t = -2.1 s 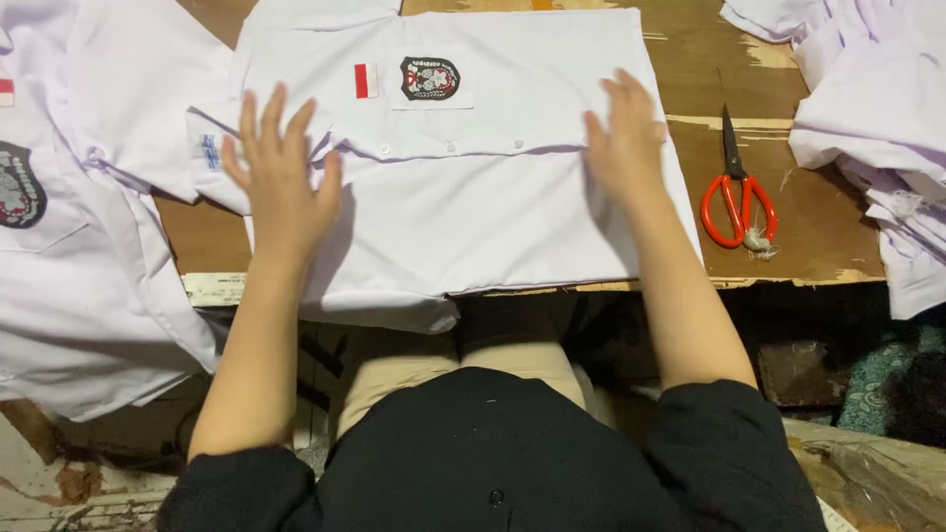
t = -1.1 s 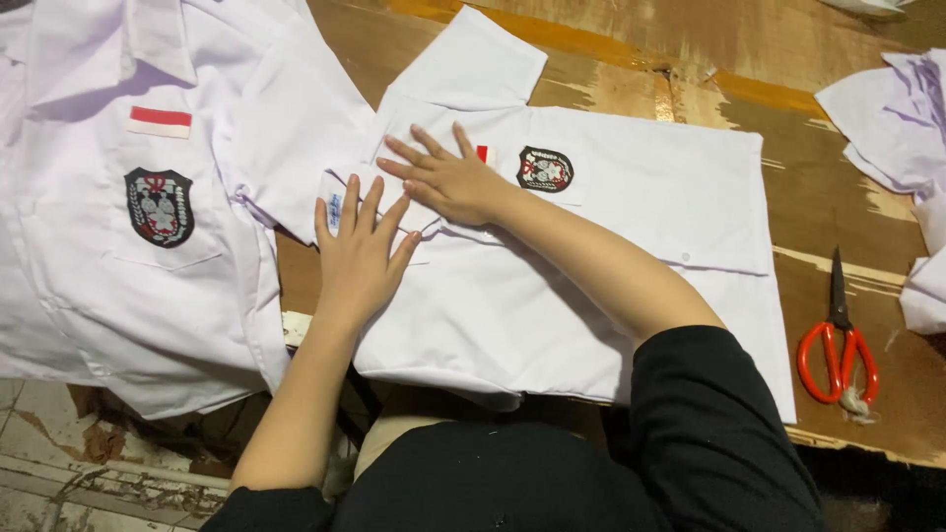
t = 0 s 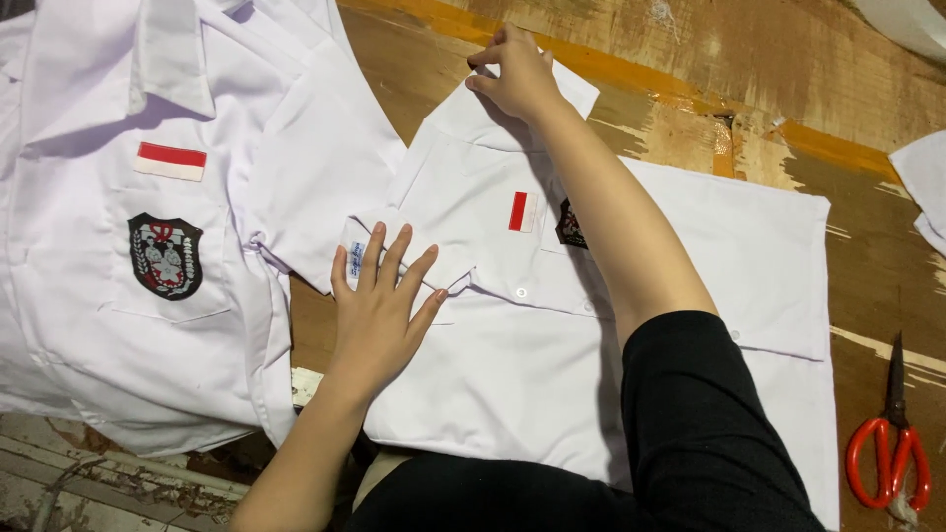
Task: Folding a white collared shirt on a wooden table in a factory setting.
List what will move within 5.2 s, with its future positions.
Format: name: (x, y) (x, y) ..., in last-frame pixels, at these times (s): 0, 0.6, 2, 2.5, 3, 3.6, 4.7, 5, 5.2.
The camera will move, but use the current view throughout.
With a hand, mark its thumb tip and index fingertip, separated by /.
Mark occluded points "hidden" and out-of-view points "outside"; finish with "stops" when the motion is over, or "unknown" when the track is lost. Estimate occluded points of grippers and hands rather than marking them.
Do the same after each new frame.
white collared short-sleeved shirt: (576, 310) (576, 313) (571, 308) (580, 310) (580, 310) (575, 296) (574, 308) (580, 245) (583, 278)
left hand: (441, 292)/(434, 251) (439, 292)/(434, 250) (438, 288)/(433, 246) (439, 384)/(432, 328) (351, 420)/(348, 414) (404, 444)/(387, 476) unknown
right hand: (465, 82)/(468, 64) (705, 66)/(716, 37) (740, 108)/(746, 69) (775, 312)/(786, 284) (822, 498)/(892, 489) (819, 503)/outside outside (941, 224)/outside (839, 318)/(841, 306)

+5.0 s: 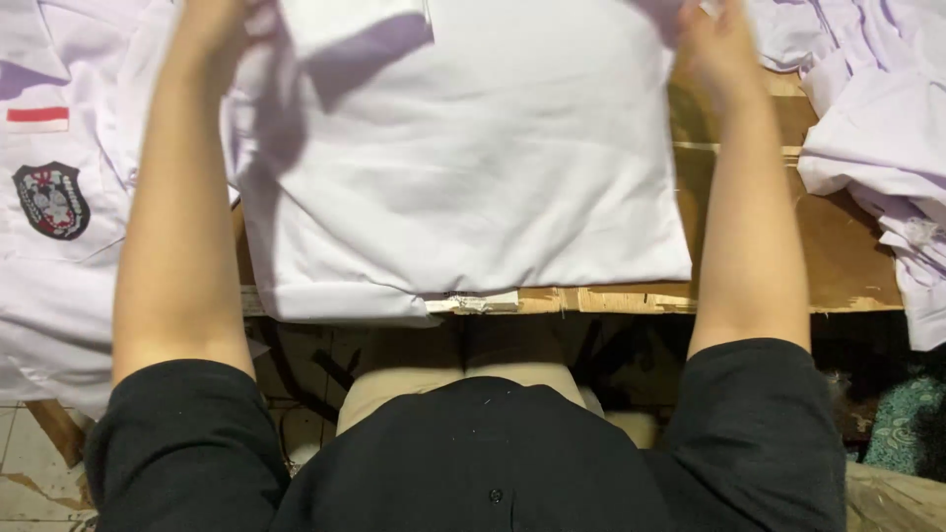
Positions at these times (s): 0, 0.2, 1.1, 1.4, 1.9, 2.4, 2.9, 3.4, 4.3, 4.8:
white collared short-sleeved shirt: (458, 148) (465, 171) (461, 167) (463, 168) (463, 170) stops
left hand: outside (283, 75)/(263, 44) (254, 256)/(247, 260) (359, 256)/(348, 229) (282, 266)/(247, 226) (404, 309)/(410, 266) (393, 295)/(387, 251) (261, 278)/(204, 264) (278, 260)/(246, 243) (274, 245)/(266, 250)
right hand: (688, 9)/outside (650, 117)/(659, 115) (689, 224)/(708, 224) (548, 228)/(562, 207) (492, 242)/(506, 206) (496, 243)/(509, 206) (497, 245)/(509, 208) (500, 245)/(508, 208) (646, 213)/(703, 198) (592, 244)/(609, 212)

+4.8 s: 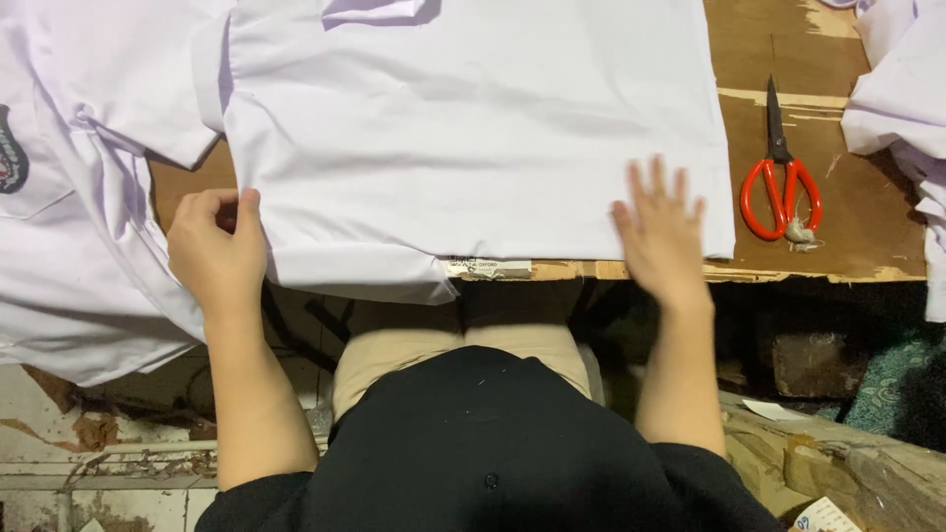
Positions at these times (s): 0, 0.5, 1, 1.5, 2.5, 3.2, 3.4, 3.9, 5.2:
white collared short-sleeved shirt: (470, 118) (469, 112) (486, 62) (479, 55) (475, 91) (470, 145) (469, 139) (475, 133) (454, 118)
left hand: (251, 196)/(242, 202) (257, 134)/(259, 167) (245, 17)/(236, 12) (387, 221)/(377, 179) (235, 163)/(226, 175) (263, 268)/(222, 223) (223, 251)/(191, 227) (327, 188)/(312, 152) (223, 122)/(193, 72)
right hand: (613, 204)/(632, 167) (698, 147)/(720, 168) (736, 35)/(750, 32) (424, 223)/(404, 180) (727, 189)/(731, 195) (707, 226)/(753, 192) (546, 170)/(539, 148) outside outside

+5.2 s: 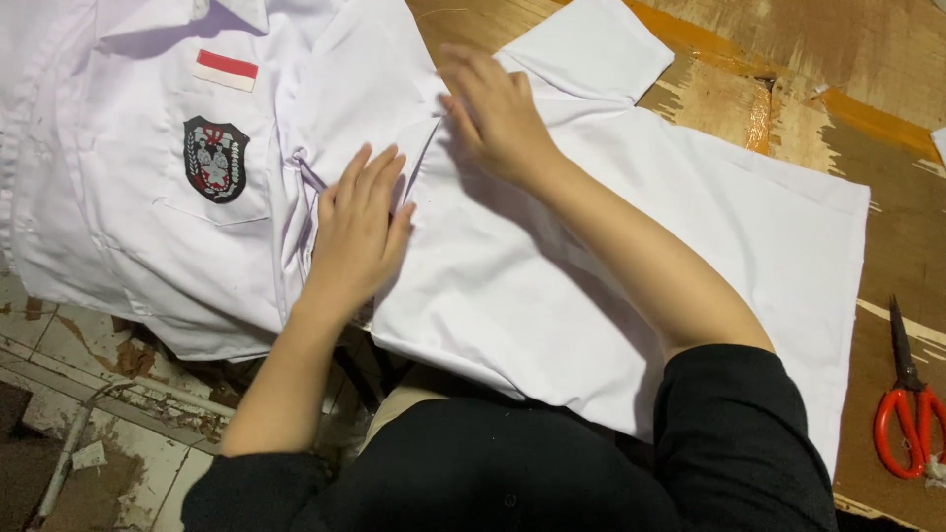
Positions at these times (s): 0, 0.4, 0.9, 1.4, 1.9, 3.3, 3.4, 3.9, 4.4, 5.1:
white collared short-sleeved shirt: (606, 266) (605, 267) (613, 280) (618, 291) (612, 266) (606, 265) stops
left hand: (409, 207)/(402, 160) (413, 196)/(419, 151) (400, 186)/(423, 159) (445, 231)/(442, 183) (460, 296)/(444, 240) (523, 275)/(534, 221) (531, 266)/(528, 208) (531, 218)/(503, 207) (514, 52)/(500, 52) (512, 47)/(500, 46)
right hand: (447, 98)/(437, 77) (436, 176)/(413, 131) (403, 258)/(393, 207) (457, 300)/(442, 272) (698, 166)/(739, 134) (670, 120)/(689, 60) (572, 214)/(566, 162) (688, 128)/(716, 88) (535, 183)/(540, 165) (554, 171)/(552, 180)

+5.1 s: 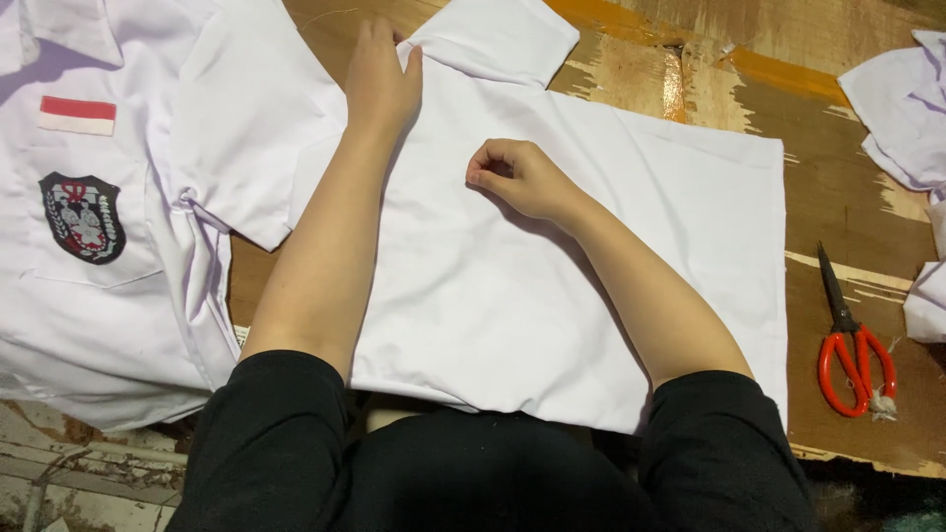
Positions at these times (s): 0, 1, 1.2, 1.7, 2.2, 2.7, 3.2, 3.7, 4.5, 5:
left hand: (413, 47)/(400, 49) (570, 192)/(565, 133) (555, 168)/(547, 108) (399, 57)/(397, 61) (410, 50)/(403, 45) (400, 46)/(408, 47) (410, 50)/(408, 50) (408, 48)/(408, 48) (408, 50)/(409, 48) (468, 87)/(445, 36)
right hand: (474, 175)/(474, 184) (655, 123)/(677, 91) (776, 130)/(833, 115) (787, 156)/(793, 163) (627, 149)/(631, 142) (539, 157)/(544, 167) (557, 10)/outside outside outside outside

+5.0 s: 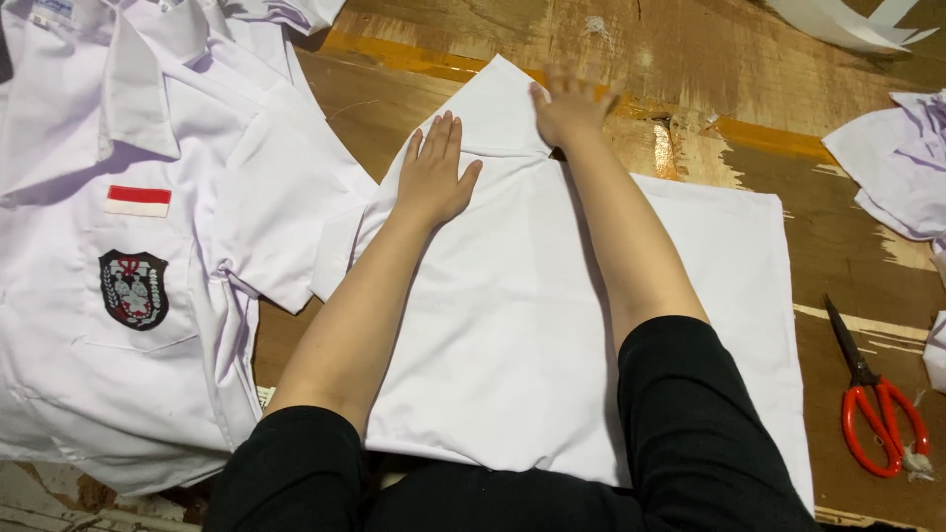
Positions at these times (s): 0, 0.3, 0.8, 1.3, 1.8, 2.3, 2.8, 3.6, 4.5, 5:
white collared short-sleeved shirt: (562, 310) (559, 311) (546, 297) (563, 310) (576, 343) (573, 333) (566, 335) (553, 318) (560, 325) (557, 273)
left hand: (476, 161)/(455, 120) (483, 160)/(459, 126) (484, 161)/(458, 127) (470, 354)/(441, 295) (375, 417)/(318, 374) (551, 445)/(541, 381) (317, 442)/(308, 418) (399, 529)/(386, 494) (329, 441)/(316, 461) (367, 259)/(377, 261)
right hand: (532, 82)/(549, 57) (521, 168)/(513, 143) (717, 218)/(735, 196) (717, 382)/(725, 342) (792, 477)/(818, 432) (580, 457)/(584, 395) (861, 521)/(870, 503) (808, 517)/(816, 504) (827, 524)/(819, 514) (790, 350)/(792, 362)

